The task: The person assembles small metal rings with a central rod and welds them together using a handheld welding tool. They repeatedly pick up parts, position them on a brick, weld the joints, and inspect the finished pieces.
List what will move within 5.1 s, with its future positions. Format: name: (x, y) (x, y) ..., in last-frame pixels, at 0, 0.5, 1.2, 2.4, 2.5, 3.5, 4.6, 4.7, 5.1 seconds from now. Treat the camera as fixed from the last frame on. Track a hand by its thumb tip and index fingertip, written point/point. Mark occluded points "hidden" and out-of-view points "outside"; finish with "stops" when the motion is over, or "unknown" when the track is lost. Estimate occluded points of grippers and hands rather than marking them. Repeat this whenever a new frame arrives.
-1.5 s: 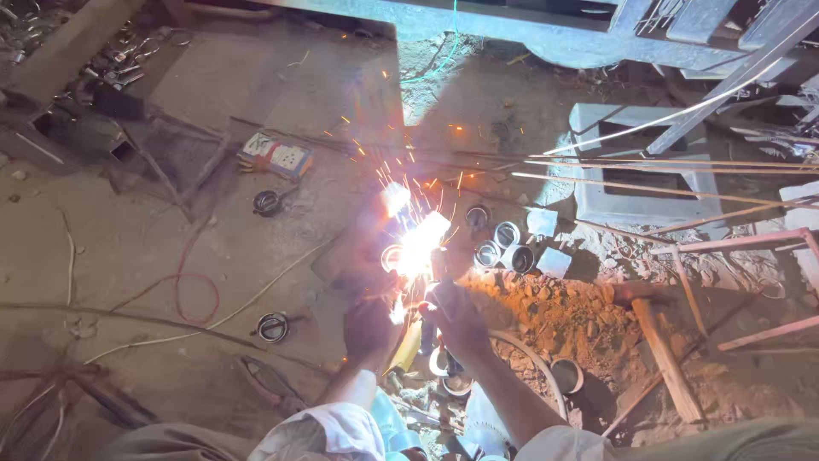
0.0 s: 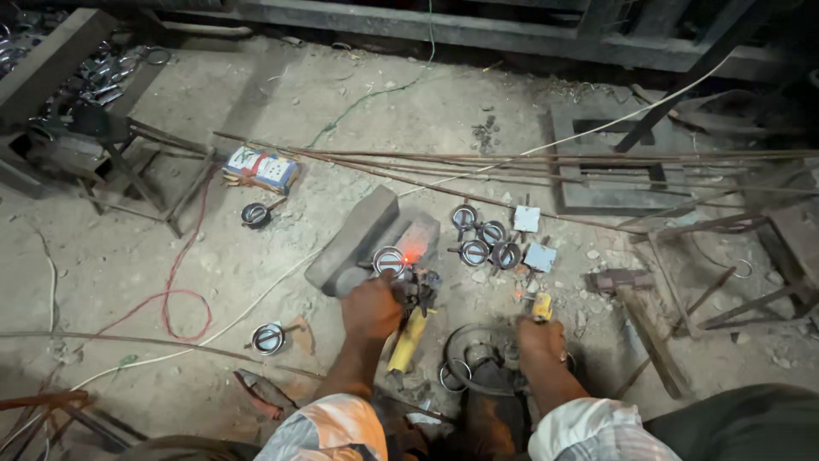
yellow and black welding electrode holder: (541, 320) (532, 329) (514, 346) stops
metal ring assembly with rod and square plate: (389, 264) (385, 260) (373, 227) (509, 224) (514, 201) (504, 232) hidden hidden hidden
metal ring assembly with rod and square plate: (267, 338) (267, 338) (267, 338) (267, 338) (267, 338) (270, 340) (331, 275) (351, 281) (393, 279)
left hand: (396, 291)/(391, 275) (382, 274)/(380, 271) (355, 233)/(362, 221) (300, 277)/(300, 250) (297, 276)/(292, 254) (272, 348)/(265, 322) (349, 299)/(335, 247) (372, 310)/(359, 249) (410, 317)/(387, 241)
right hand: (520, 319)/(547, 326) (513, 282)/(568, 264) (463, 216)/(447, 149) (498, 224)/(506, 220) (518, 201)/(525, 194) (557, 216)/(558, 201) (434, 283)/(424, 232) (423, 291)/(417, 237) (443, 274)/(434, 271)

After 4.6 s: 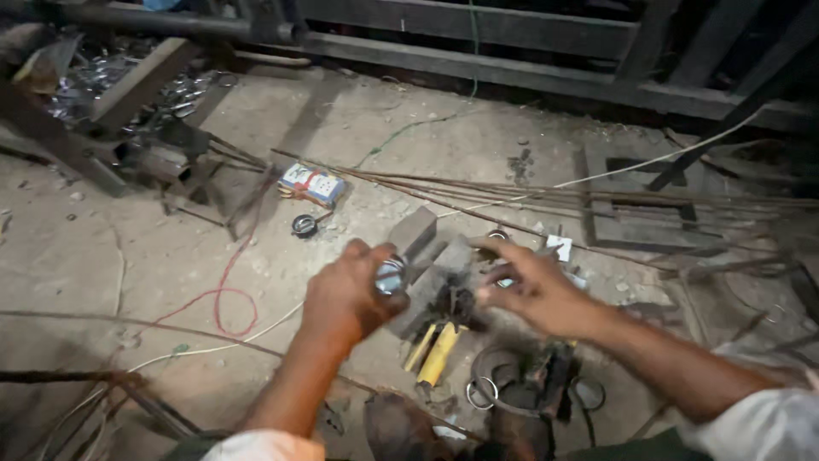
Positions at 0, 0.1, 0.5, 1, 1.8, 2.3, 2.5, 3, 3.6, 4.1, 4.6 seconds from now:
metal ring assembly with rod and square plate: (390, 275) (412, 281) (451, 284) (461, 274) (456, 280) stops
left hand: (400, 301)/(390, 252) (424, 312)/(416, 255) (463, 319)/(447, 247) (427, 290)/(428, 269) (422, 290)/(428, 274) (405, 292)/(428, 260) (403, 298)/(429, 250) (411, 303)/(420, 302) (403, 298)/(425, 263) (423, 285)/(427, 267) (423, 279)/(430, 272)
right hand: (482, 293)/(473, 246) (471, 299)/(467, 250) (489, 286)/(479, 284) (500, 276)/(487, 271) (497, 275)/(484, 271) (491, 284)/(486, 274) (492, 284)/(488, 274) (494, 282)/(491, 273) (493, 281)/(490, 273) (495, 273)/(485, 273) (495, 271)/(483, 276)

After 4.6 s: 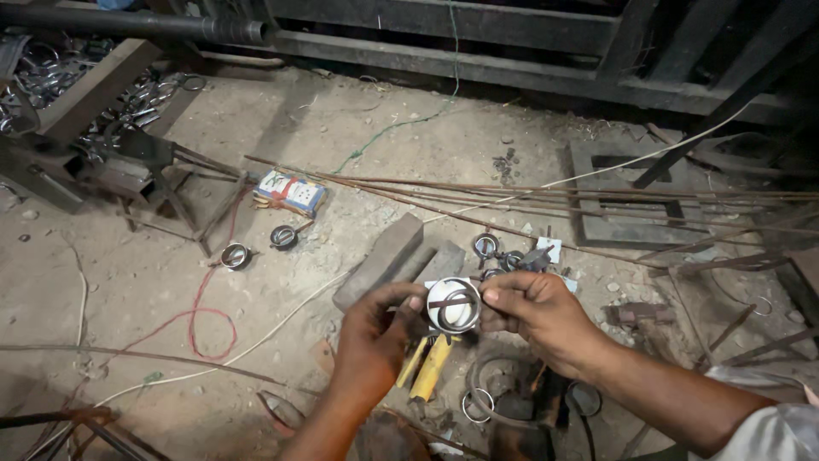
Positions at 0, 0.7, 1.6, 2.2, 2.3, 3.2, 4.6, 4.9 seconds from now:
metal ring assembly with rod and square plate: (453, 305) (455, 302) (448, 296) (455, 304) (455, 305) (445, 297) (412, 301) (414, 301)
left hand: (419, 303)/(426, 295) (424, 313)/(428, 297) (427, 315)/(421, 291) (435, 321)/(429, 300) (437, 321)/(432, 302) (421, 313)/(417, 294) (402, 304)/(399, 299) (387, 301)/(391, 291)
right hand: (493, 292)/(481, 296) (491, 297)/(485, 295) (487, 304)/(478, 283) (478, 313)/(479, 295) (477, 312)/(481, 299) (522, 263)/(489, 278) (427, 303)/(429, 297) (445, 297)/(441, 285)

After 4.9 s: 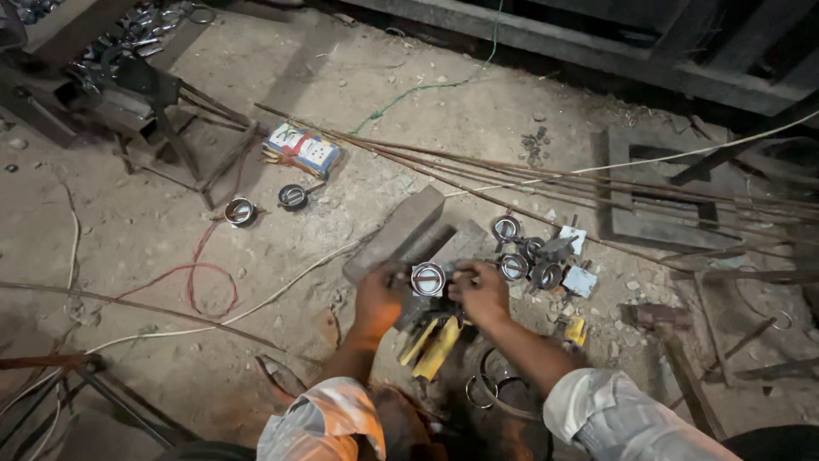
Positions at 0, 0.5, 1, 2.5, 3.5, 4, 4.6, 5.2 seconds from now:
yellow and black welding electrode holder: (571, 342) (568, 348) (565, 354) (493, 313) (493, 307) (506, 302) stops
left hand: (400, 278)/(404, 268) (379, 283)/(384, 269) (381, 276)/(379, 266) (431, 304)/(427, 288) (425, 297)/(419, 293) (437, 292)/(427, 294) (432, 293)/(425, 292) (434, 292)/(432, 295)
right hand: (459, 278)/(456, 266) (560, 292)/(559, 287) (569, 359)/(570, 360) (480, 325)/(492, 308) (475, 324)/(482, 310) (483, 318)/(493, 304) stops

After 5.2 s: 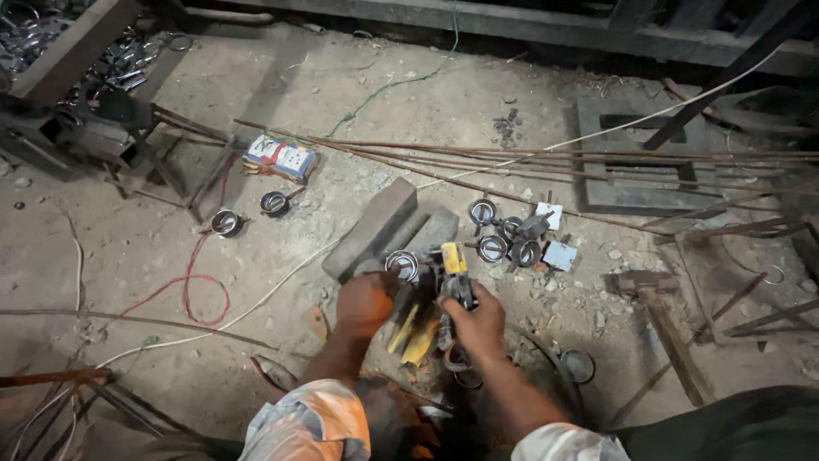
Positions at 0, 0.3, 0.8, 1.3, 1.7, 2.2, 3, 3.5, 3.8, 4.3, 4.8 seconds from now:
left hand: (397, 279)/(397, 283) (392, 283)/(387, 286) (357, 279)/(359, 260) (358, 273)/(362, 272) (358, 274)/(360, 271) (382, 281)/(384, 263) (397, 282)/(392, 277) (395, 283)/(392, 273) (397, 281)/(394, 268) stops
right hand: (445, 301)/(453, 290) (452, 300)/(460, 286) (454, 296)/(462, 286) (454, 296)/(463, 287) (454, 295)/(461, 287) (443, 299)/(446, 289) (437, 294)/(444, 281) (435, 301)/(445, 287) (433, 303)/(442, 286) (434, 300)/(452, 277) (448, 289)/(460, 272)

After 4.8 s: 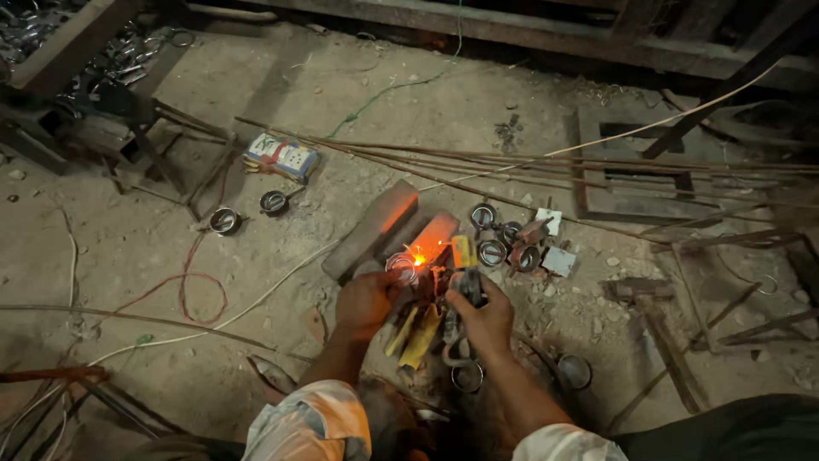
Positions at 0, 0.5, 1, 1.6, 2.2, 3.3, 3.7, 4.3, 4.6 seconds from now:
yellow and black welding electrode holder: (466, 275) (451, 284) (452, 289) (472, 273) (477, 271) (472, 273) (466, 280) (455, 288) (452, 287)
left hand: (401, 286)/(402, 274) (399, 287)/(400, 275) (402, 285)/(399, 279) (388, 274)/(394, 267) (389, 285)/(394, 282) (393, 276)/(394, 265) (396, 283)/(395, 278) (405, 307)/(404, 278) (404, 310)/(405, 279)
right hand: (452, 294)/(464, 277) (441, 303)/(450, 288) (441, 306)/(445, 290) (460, 288)/(468, 277) (462, 286)/(469, 279) (459, 290)/(467, 282) (454, 296)/(464, 283) (447, 304)/(456, 293) (444, 304)/(452, 294)

